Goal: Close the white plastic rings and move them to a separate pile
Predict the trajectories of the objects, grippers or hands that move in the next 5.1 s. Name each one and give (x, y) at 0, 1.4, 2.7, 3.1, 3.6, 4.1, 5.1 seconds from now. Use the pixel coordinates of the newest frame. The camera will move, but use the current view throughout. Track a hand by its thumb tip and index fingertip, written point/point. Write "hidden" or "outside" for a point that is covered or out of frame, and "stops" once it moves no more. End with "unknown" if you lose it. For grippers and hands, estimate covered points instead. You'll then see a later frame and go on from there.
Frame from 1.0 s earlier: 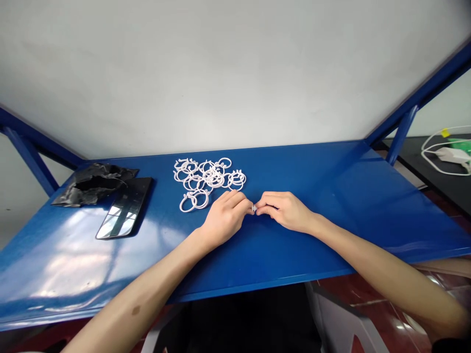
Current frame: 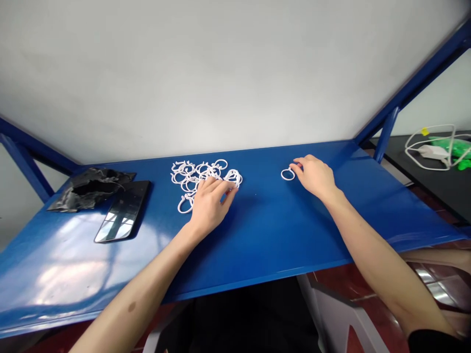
white plastic ring: hidden (252, 205) (293, 169) stops
white plastic ring: hidden hidden (251, 189) (253, 192) (253, 206) (254, 210) (261, 196)
left hand: (235, 188)/(235, 190) (245, 203)/(251, 207) (243, 199)/(249, 199) (245, 198)/(245, 189) (247, 204)/(247, 211) (249, 207)/(247, 215) (240, 195)/(242, 188)
right hand: (292, 164)/(292, 163) (255, 205)/(252, 212) (260, 188)/(256, 189) (258, 194)/(255, 196) (256, 207)/(255, 216) (255, 209)/(256, 217) (261, 190)/(260, 192)

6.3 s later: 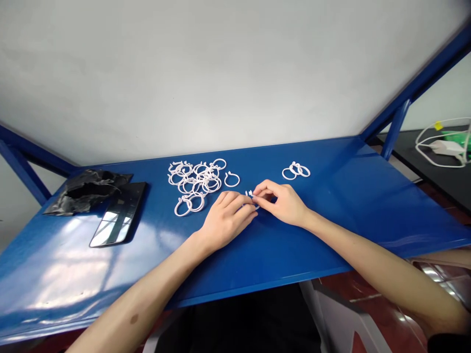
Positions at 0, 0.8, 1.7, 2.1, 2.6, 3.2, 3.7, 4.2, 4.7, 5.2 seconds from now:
white plastic ring: (251, 200) (253, 203) (255, 207) (296, 170) (291, 171) (291, 171) (291, 171) hidden hidden hidden
white plastic ring: (232, 179) (232, 179) (232, 179) (232, 182) (252, 196) (249, 204) (249, 204) (291, 169) hidden hidden
left hand: (254, 211)/(254, 211) (248, 200)/(251, 204) (246, 201)/(249, 204) (234, 192)/(234, 187) (252, 207)/(256, 207) (245, 198)/(247, 201) (245, 199)/(246, 201) (210, 176)/(207, 179) (250, 209)/(246, 209) (239, 196)/(239, 188)
right hand: (253, 198)/(254, 196) (254, 201)/(254, 203) (254, 204)/(247, 206) (291, 160)/(293, 160) (258, 193)/(255, 189) (254, 203)/(251, 203) (251, 203)/(248, 205) (285, 165)/(287, 162) (249, 204)/(252, 202) (255, 199)/(258, 199)

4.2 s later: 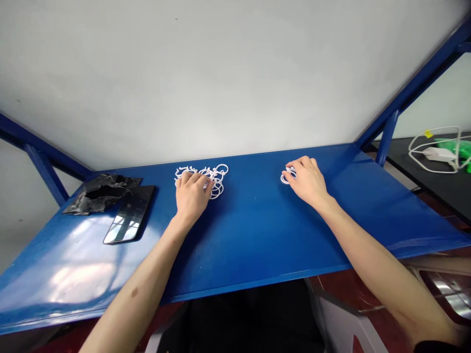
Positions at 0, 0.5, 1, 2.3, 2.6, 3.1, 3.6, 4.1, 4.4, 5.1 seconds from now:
white plastic ring: hidden (243, 198) (249, 198) (276, 180) stops
white plastic ring: hidden hidden hidden hidden hidden hidden (202, 181) (248, 204) (252, 200) (248, 209)
left hand: (214, 180)/(211, 183) (250, 211)/(247, 210) (240, 198)/(240, 191) (223, 189)/(218, 182) (219, 194)/(219, 193) (208, 180)/(209, 179) (204, 172)/(204, 178) (252, 218)/(253, 224) (253, 217)/(258, 215) (241, 206)/(247, 210)
right hand: (284, 170)/(286, 167) (249, 205)/(252, 204) (255, 201)/(258, 201) (276, 175)/(275, 177) (283, 170)/(284, 165) (257, 197)/(253, 191) (258, 198)/(254, 193) (251, 202)/(250, 197) (254, 198)/(254, 195) (254, 207)/(250, 212)

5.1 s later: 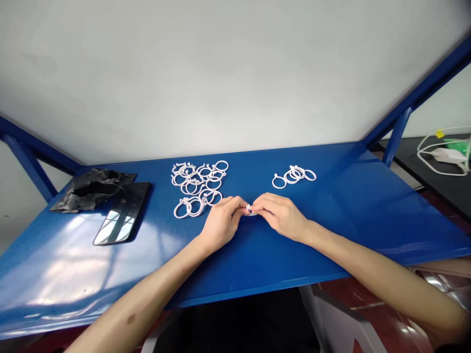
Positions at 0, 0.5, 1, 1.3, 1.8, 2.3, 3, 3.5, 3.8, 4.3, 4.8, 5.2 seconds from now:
white plastic ring: (249, 210) (264, 189) hidden hidden hidden hidden hidden hidden hidden hidden hidden hidden
white plastic ring: hidden hidden (231, 190) (253, 202) (251, 205) (250, 210) (280, 179) hidden hidden hidden hidden hidden
white plastic ring: hidden hidden hidden hidden hidden hidden hidden (228, 184) (243, 194) (247, 198) (251, 208) (258, 201)
left hand: (242, 206)/(248, 211) (238, 202)/(233, 194) (235, 198)/(232, 202) (247, 210)/(247, 214) (247, 203)/(248, 201) (243, 209)/(248, 212) (225, 186)/(226, 184) (222, 183)/(223, 177) (237, 193)/(239, 180) (248, 200)/(244, 191) (245, 205)/(251, 209) (237, 190)/(239, 184)
right hand: (256, 209)/(252, 214) (266, 187)/(262, 188) (272, 178)/(269, 178) (258, 198)/(255, 195) (256, 202)/(253, 201) (258, 210)/(249, 214) (282, 169)/(280, 169) (261, 189)/(256, 185) (253, 206)/(248, 190) (253, 203)/(247, 197) (255, 207)/(249, 208) (258, 195)/(253, 195)

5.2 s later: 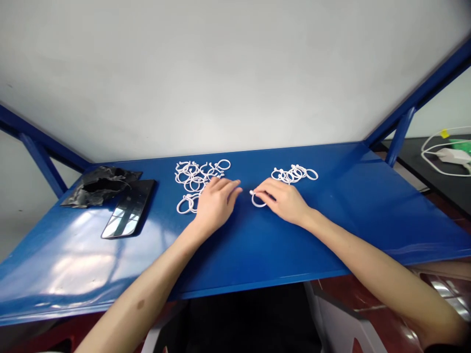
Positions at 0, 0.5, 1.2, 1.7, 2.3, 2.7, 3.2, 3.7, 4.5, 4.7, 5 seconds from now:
white plastic ring: hidden (207, 178) (252, 202) (251, 207) (285, 177) hidden hidden hidden hidden hidden hidden
white plastic ring: hidden hidden (206, 197) (206, 197) (219, 197) (228, 197) (253, 200) (254, 207) (257, 198) (284, 176) hidden
left hand: (238, 188)/(241, 182) (211, 173)/(211, 178) (248, 195)/(248, 200) (251, 206)/(247, 211) (217, 196)/(218, 189) (232, 192)/(231, 191) (250, 200)/(246, 196) (245, 202)/(249, 204) (245, 195)/(247, 195) (225, 185)/(226, 178) (222, 188)/(222, 190)
right hand: (259, 193)/(254, 193) (275, 175)/(271, 171) (258, 198)/(251, 197) (254, 206)/(246, 210) (286, 167)/(285, 167) (268, 182)/(264, 179) (256, 199)/(254, 194) (255, 205)/(250, 206) (256, 195)/(251, 195) (282, 167)/(279, 169) (290, 163)/(288, 158)

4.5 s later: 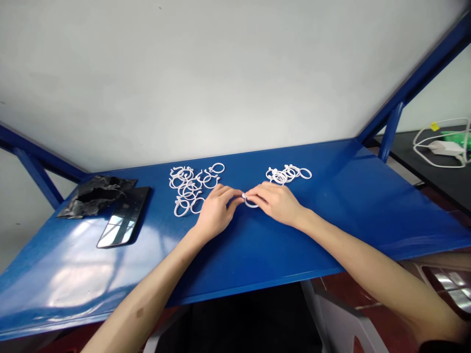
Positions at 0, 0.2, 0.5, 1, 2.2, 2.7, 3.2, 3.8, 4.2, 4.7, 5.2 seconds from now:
white plastic ring: (251, 200) (277, 177) hidden hidden hidden hidden hidden hidden hidden hidden hidden
white plastic ring: (210, 181) (210, 181) (213, 186) (239, 197) (247, 211) (248, 210) (278, 169) hidden hidden hidden hidden
white plastic ring: (198, 205) (198, 205) (198, 205) (198, 205) (198, 205) (198, 205) (210, 205) (228, 205) (241, 202) (236, 201) (245, 199)
left hand: (240, 197)/(242, 197) (220, 188)/(221, 182) (217, 191)/(218, 193) (247, 207)/(244, 211) (241, 204)/(246, 211) (243, 204)/(247, 213) (222, 204)/(226, 196) (233, 205)/(240, 202) (237, 198)/(241, 194) (240, 195)/(235, 196) (242, 196)/(243, 196)
right hand: (251, 197)/(245, 197) (275, 168)/(273, 170) (283, 164)/(282, 159) (247, 204)/(246, 201) (249, 207)/(244, 208) (251, 206)/(249, 210) (278, 167)/(273, 164) (271, 174)/(266, 171) (250, 202)/(246, 198) (243, 212)/(244, 199) (250, 196)/(248, 194)

